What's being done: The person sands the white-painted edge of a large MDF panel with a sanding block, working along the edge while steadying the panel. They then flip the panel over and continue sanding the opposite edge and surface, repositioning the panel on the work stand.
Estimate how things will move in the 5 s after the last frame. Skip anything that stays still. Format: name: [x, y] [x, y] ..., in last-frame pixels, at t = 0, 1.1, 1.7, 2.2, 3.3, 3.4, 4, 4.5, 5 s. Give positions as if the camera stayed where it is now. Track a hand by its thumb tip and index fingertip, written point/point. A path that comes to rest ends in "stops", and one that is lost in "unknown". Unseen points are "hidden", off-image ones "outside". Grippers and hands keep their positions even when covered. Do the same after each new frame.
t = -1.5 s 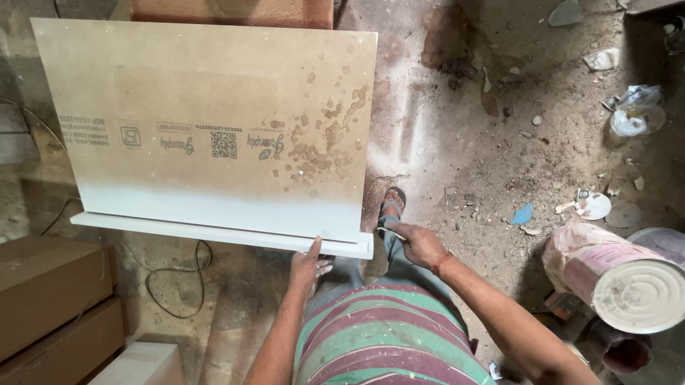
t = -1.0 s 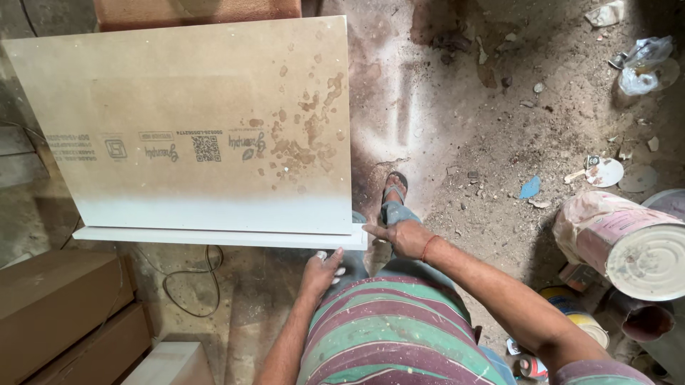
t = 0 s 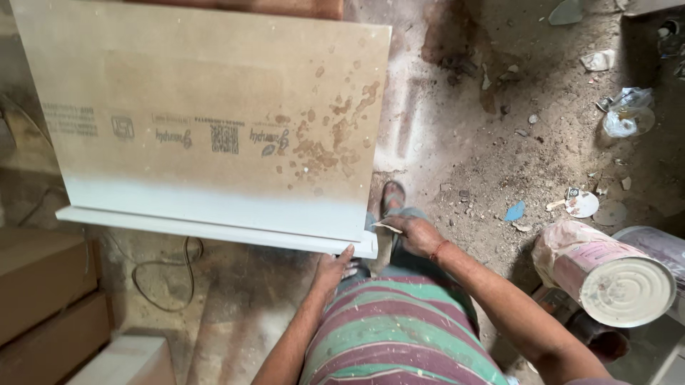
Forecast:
small folded piece of sandpaper: [385, 234] [370, 248] [371, 250] [372, 248] [374, 241] [378, 243] [374, 240] [376, 248] [376, 240]
left hand: [350, 248]/[350, 245] [333, 246]/[345, 245] [336, 243]/[351, 245] [336, 242]/[350, 240] [339, 241]/[353, 240] stops
right hand: [395, 232]/[376, 224] [392, 249]/[361, 241] [393, 249]/[363, 244] [392, 246]/[362, 243] [381, 248]/[367, 239] [383, 246]/[367, 238] [384, 245]/[367, 239] [392, 246]/[365, 240] [383, 244]/[366, 236]

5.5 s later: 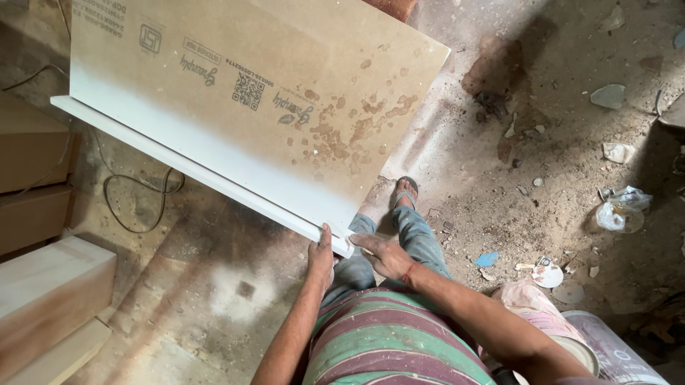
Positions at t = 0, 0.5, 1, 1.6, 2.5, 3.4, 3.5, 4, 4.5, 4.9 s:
small folded piece of sandpaper: [359, 246] [358, 246] [361, 248] [357, 230] [365, 236] [357, 238] [361, 238] [360, 233] [362, 247] [366, 244]
right hand: [361, 250]/[350, 236] [367, 253]/[352, 234] [366, 254]/[351, 240] [357, 239]/[348, 231] [360, 236]/[353, 227] [355, 237]/[347, 227] [355, 236]/[345, 225] [362, 240]/[351, 229] [368, 251]/[355, 236] [370, 253]/[356, 238]

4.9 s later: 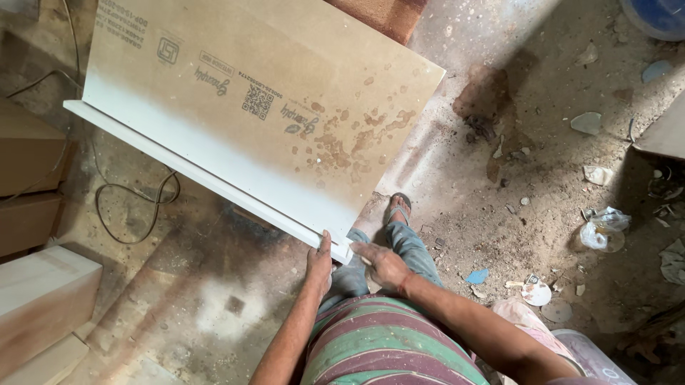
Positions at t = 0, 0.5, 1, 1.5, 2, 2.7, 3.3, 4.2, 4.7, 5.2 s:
small folded piece of sandpaper: [361, 256] [359, 256] [362, 258] [354, 247] [357, 252] [379, 232] [381, 263] [358, 249] [385, 234] [359, 228]
left hand: [325, 233]/[336, 239] [325, 233]/[336, 240] [326, 233]/[338, 240] [326, 232]/[337, 239] [326, 231]/[337, 239] [330, 240]/[336, 248] [370, 257]/[369, 255] [362, 247]/[359, 245] [376, 232]/[375, 228] [341, 235]/[334, 233]
right hand: [364, 265]/[352, 249] [365, 261]/[351, 244] [362, 259]/[350, 246] [357, 253]/[346, 240] [358, 254]/[345, 242] [383, 231]/[379, 224] [388, 247]/[382, 240] [372, 257]/[367, 250] [383, 236]/[378, 235] [353, 230]/[363, 234]

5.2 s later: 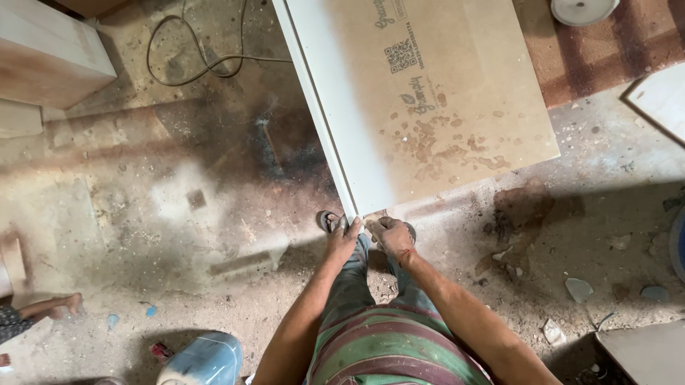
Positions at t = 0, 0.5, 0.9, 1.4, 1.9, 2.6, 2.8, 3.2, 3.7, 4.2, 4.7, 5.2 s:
left hand: [357, 218]/[347, 213] [361, 216]/[355, 211] [358, 218]/[353, 218] stops

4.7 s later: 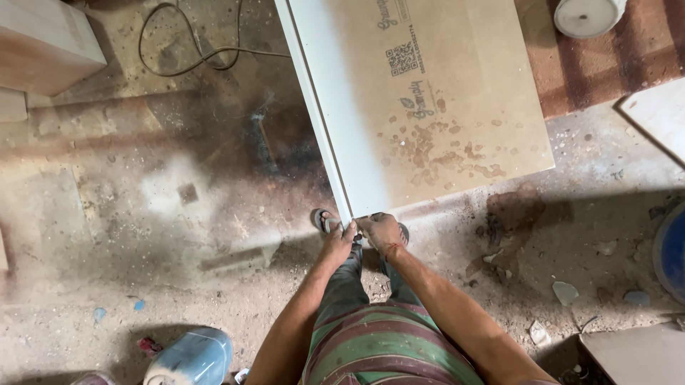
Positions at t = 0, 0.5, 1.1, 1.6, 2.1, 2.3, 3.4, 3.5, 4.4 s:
small folded piece of sandpaper: [362, 222] [361, 223] [400, 243] [391, 252] [369, 225] [361, 221] [384, 214] [402, 232] [354, 234]
left hand: [354, 221]/[347, 222] [352, 222]/[347, 222] [350, 237]/[344, 220] [349, 241]/[345, 224] [347, 236]/[346, 228] [343, 232]/[336, 222] [354, 236]/[350, 231] [355, 235]/[347, 225] [345, 228]/[341, 227]
right hand: [360, 221]/[362, 228] [358, 219]/[361, 227] [395, 234]/[394, 225] [386, 245]/[381, 236] [366, 233]/[368, 217] [363, 229]/[357, 218] [386, 216]/[379, 205] [400, 227]/[392, 211] [360, 239]/[352, 219]

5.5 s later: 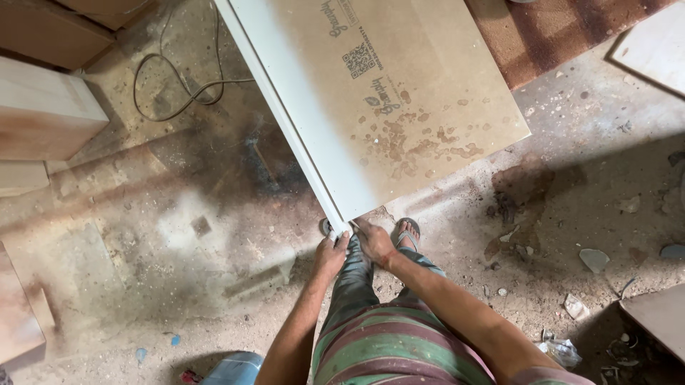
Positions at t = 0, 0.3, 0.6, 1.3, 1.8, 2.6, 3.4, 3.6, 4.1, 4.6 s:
small folded piece of sandpaper: [356, 227] [386, 249] [434, 230] [291, 182] [255, 121] [236, 9] [276, 50] [267, 41] [263, 25] [267, 40]
left hand: [346, 232]/[342, 231] [342, 220]/[337, 225] [336, 185]/[333, 191] [284, 186]/[300, 183] [256, 136]/[267, 121] [231, 13]/[239, 16] [257, 64]/[278, 52] [254, 57]/[268, 38] [241, 36]/[267, 29] [253, 55]/[257, 60]
right hand: [358, 230]/[354, 225] [385, 250]/[377, 239] [433, 226]/[431, 219] [294, 173]/[293, 177] [255, 107]/[248, 118] [317, 12]/[322, 5] [290, 33]/[299, 14] [283, 30]/[291, 7] [284, 20]/outside [306, 20]/[318, 2]

